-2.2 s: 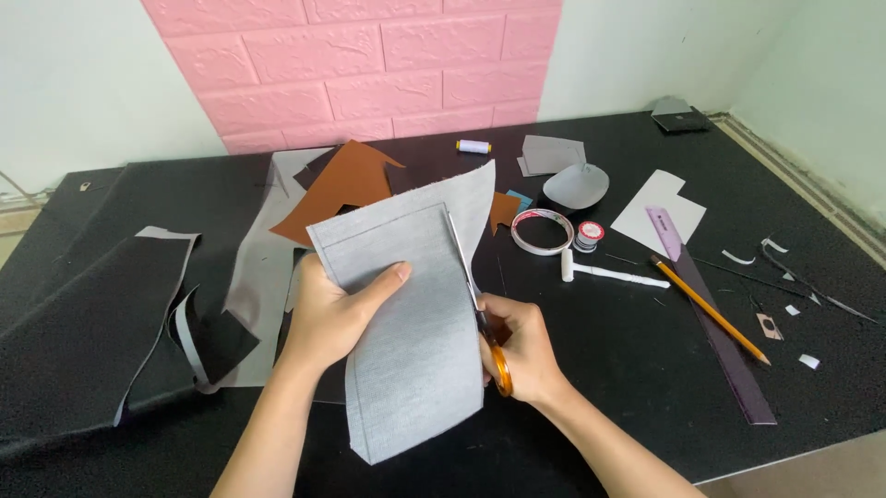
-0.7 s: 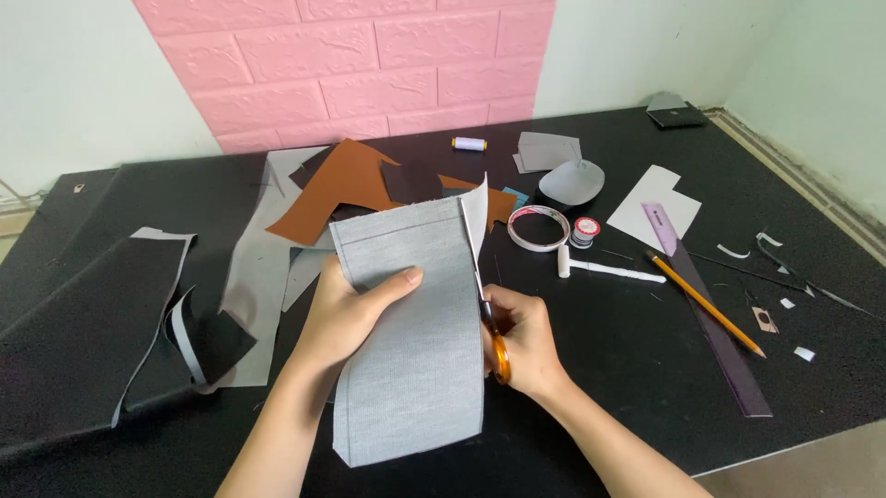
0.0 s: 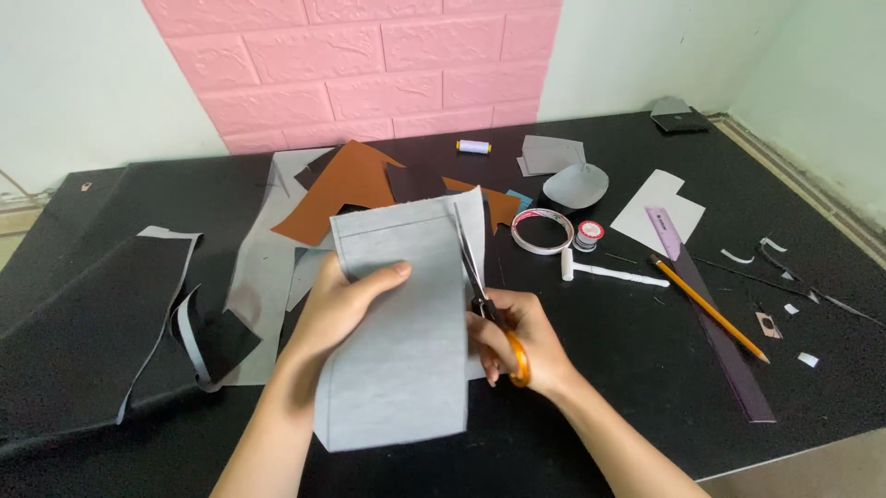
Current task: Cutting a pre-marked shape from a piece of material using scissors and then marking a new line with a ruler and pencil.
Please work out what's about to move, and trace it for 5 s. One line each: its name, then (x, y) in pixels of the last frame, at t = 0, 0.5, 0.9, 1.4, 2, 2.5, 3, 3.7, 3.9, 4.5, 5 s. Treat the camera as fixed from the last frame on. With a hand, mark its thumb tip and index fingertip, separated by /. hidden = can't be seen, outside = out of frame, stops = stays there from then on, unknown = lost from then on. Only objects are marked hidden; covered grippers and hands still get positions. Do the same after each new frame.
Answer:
grey-backed dark leather rectangle: (397, 324) (387, 356) (418, 293) (442, 248) (350, 191) (347, 191) (361, 190) (351, 183) (352, 187) (361, 195) (357, 189)
orange-handled scissors: (482, 300) (533, 282) (547, 266) (578, 251) (467, 310) (476, 293) (492, 276) stops
wide grey offcut strip: (475, 270) (481, 331) stops
left hand: (422, 264)/(409, 267) (436, 315)/(415, 315) (318, 216)/(411, 234) (402, 251)/(398, 275) (309, 217)/(318, 250) (306, 214)/(317, 243) (316, 216)/(327, 242) (309, 218)/(320, 249) (310, 218)/(319, 247) (324, 214)/(330, 239) (316, 220)/(321, 245)
right hand: (459, 320)/(464, 341) (480, 299)/(515, 241) (503, 270)/(527, 245) (533, 252)/(555, 245) (439, 340)/(450, 319) (458, 307)/(471, 326) (471, 292)/(475, 305) (469, 296)/(475, 299) (467, 300)/(477, 301) (469, 297)/(477, 298) (475, 296)/(479, 303)

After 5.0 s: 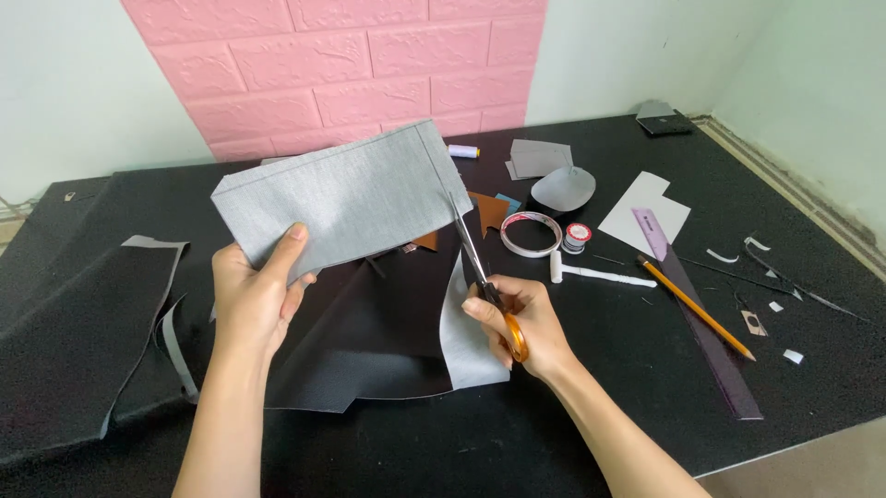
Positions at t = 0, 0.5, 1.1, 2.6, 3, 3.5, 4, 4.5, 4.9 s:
grey-backed dark leather rectangle: (343, 198) (339, 195) (336, 189) (367, 211) (365, 212) (386, 232) (390, 233) (389, 232) (400, 240)
orange-handled scissors: (485, 285) (482, 285) (481, 285) (493, 282) (493, 282) (503, 279) (505, 280) (504, 280) (512, 277)
left hand: (302, 230)/(307, 255) (296, 228)/(304, 256) (294, 224)/(303, 259) (328, 230)/(332, 270) (326, 230)/(336, 272) (339, 244)/(340, 275) (346, 244)/(347, 277) (345, 245)/(345, 274) (356, 253)/(352, 285)
right hand: (463, 302)/(468, 309) (459, 304)/(469, 314) (457, 305)/(468, 313) (468, 295)/(476, 310) (466, 297)/(475, 309) (472, 291)/(479, 307) (478, 290)/(474, 298) (475, 291)/(476, 306) (483, 292)/(480, 302)

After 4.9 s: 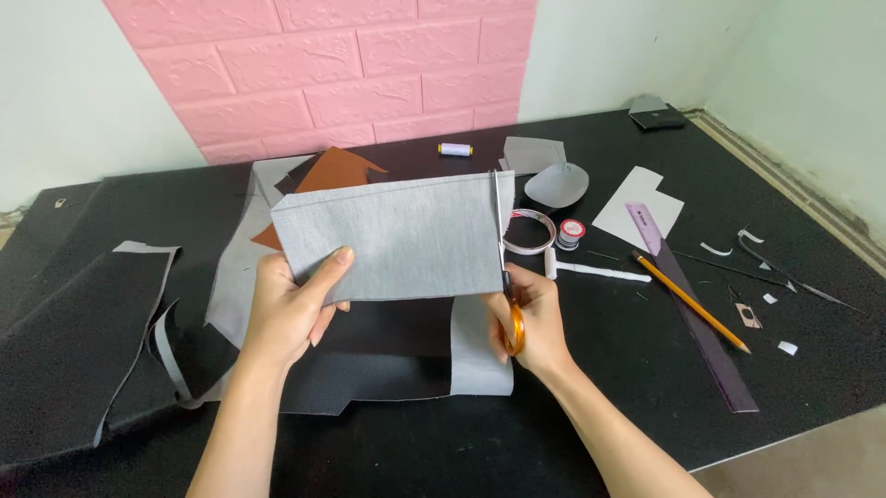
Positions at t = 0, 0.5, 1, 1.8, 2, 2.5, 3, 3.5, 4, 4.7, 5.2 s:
grey-backed dark leather rectangle: (392, 239) (395, 240) (401, 229) (351, 244) (330, 225) (388, 252) (393, 253) (326, 217) (375, 253) (401, 271) (326, 227)
orange-handled scissors: (505, 274) (506, 273) (506, 275) (477, 284) (475, 288) (498, 272) (499, 269) (474, 287) (499, 275) (511, 268) (473, 288)
left hand: (348, 253)/(345, 286) (351, 255)/(349, 284) (353, 278)/(347, 275) (373, 248)/(390, 244) (351, 239)/(345, 233) (421, 270)/(399, 259) (426, 266)/(405, 258) (349, 237)/(348, 259) (399, 277)/(411, 305) (431, 294)/(419, 274) (342, 239)/(356, 250)
right hand: (476, 289)/(474, 299) (480, 290)/(470, 295) (479, 291)/(474, 296) (453, 302)/(463, 318) (453, 302)/(459, 326) (475, 276)/(478, 302) (475, 275)/(477, 299) (450, 307)/(460, 320) (480, 277)/(475, 305) (479, 260)/(479, 289) (448, 307)/(456, 320)

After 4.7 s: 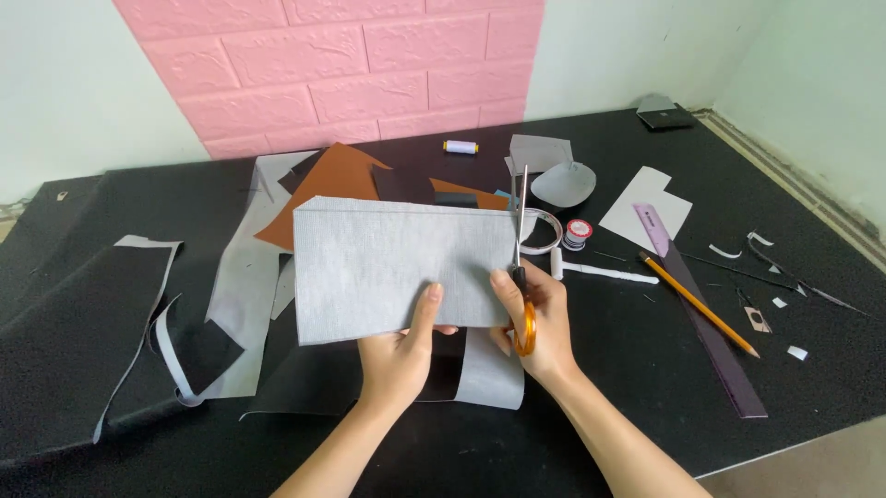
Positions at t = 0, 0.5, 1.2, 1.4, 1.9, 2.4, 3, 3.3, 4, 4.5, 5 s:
grey-backed dark leather rectangle: (406, 270) (330, 224) (307, 215) (301, 207) (306, 204) (307, 203) (302, 201) (301, 202) (335, 209) stops
orange-handled scissors: (518, 268) (479, 289) (468, 302) stops
left hand: (435, 294)/(424, 274) (346, 237)/(359, 247) (322, 246)/(329, 274) (316, 246)/(326, 279) (319, 240)/(328, 262) (320, 243)/(326, 260) (318, 241)/(324, 268) (316, 240)/(323, 260) (340, 245)/(345, 271) (338, 243)/(344, 268) (333, 243)/(341, 258)
right hand: (486, 260)/(485, 289) (453, 308)/(461, 320) (445, 324)/(455, 329) (443, 326)/(453, 330) (441, 329)/(451, 328) (442, 321)/(453, 323) (438, 329)/(454, 331) (437, 333)/(453, 329) (450, 328)/(454, 329) (451, 332)/(455, 333) (449, 325)/(454, 330)

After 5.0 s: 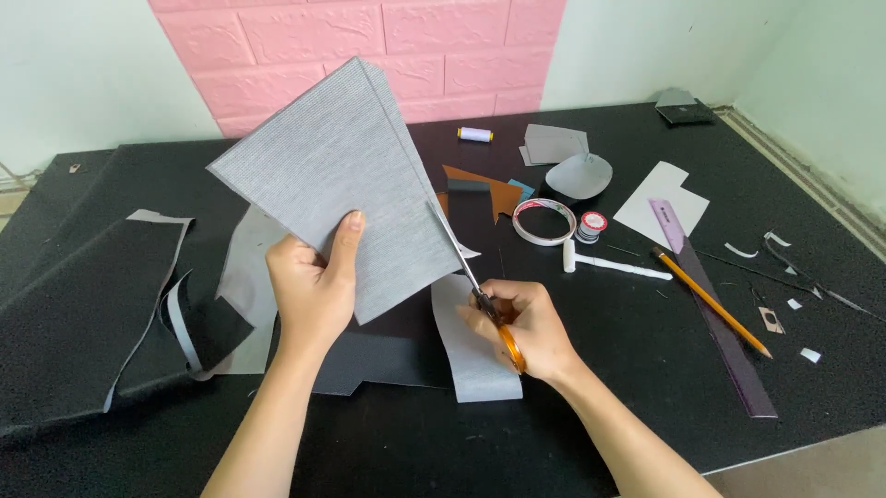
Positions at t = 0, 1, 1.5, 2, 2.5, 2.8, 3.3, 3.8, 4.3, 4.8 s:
grey-backed dark leather rectangle: (346, 188) (386, 208) (381, 206) (382, 207) (377, 233) (385, 242) (384, 242) (388, 243) (406, 254) (404, 256)
left hand: (350, 225)/(356, 240) (381, 235)/(376, 275) (382, 233)/(376, 277) (378, 229)/(372, 264) (376, 216)/(366, 260) (387, 217)/(379, 252) (383, 218)/(379, 248) (385, 222)/(379, 254) (407, 231)/(392, 270) (401, 242)/(388, 280)

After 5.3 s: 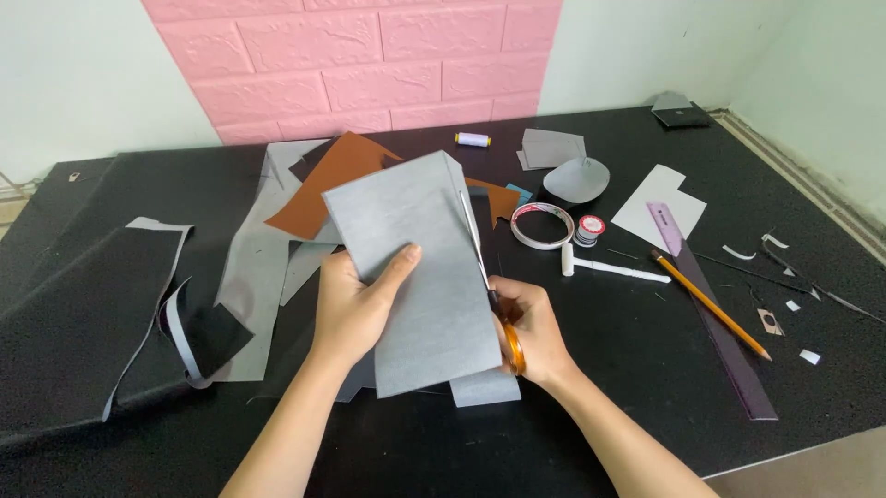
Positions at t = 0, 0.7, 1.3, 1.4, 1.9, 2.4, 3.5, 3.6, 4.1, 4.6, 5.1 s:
grey-backed dark leather rectangle: (418, 274) (424, 278) (432, 290) (441, 295) (442, 295) (449, 301) (437, 296) (434, 287) (432, 291) (446, 282) (452, 267)
orange-handled scissors: (494, 296) (494, 292) (500, 290) (503, 289) (504, 289) (510, 284) (509, 272) (527, 265) (515, 265) (545, 257) (546, 262)
left hand: (419, 245)/(402, 284) (422, 246)/(401, 291) (430, 258)/(410, 306) (437, 260)/(413, 308) (438, 254)/(417, 306) (449, 263)/(425, 312) (437, 257)/(417, 304) (437, 245)/(423, 285) (413, 266)/(432, 250) (447, 287)/(448, 245) (461, 284)/(436, 217)
right hand: (457, 310)/(465, 323) (456, 301)/(460, 304) (468, 296)/(475, 315) (467, 297)/(474, 315) (462, 291)/(467, 303) (462, 285)/(469, 297) (489, 289)/(484, 297) (493, 261)/(491, 285) (481, 288)/(481, 283) (517, 235)/(499, 256) (490, 267)/(495, 264)

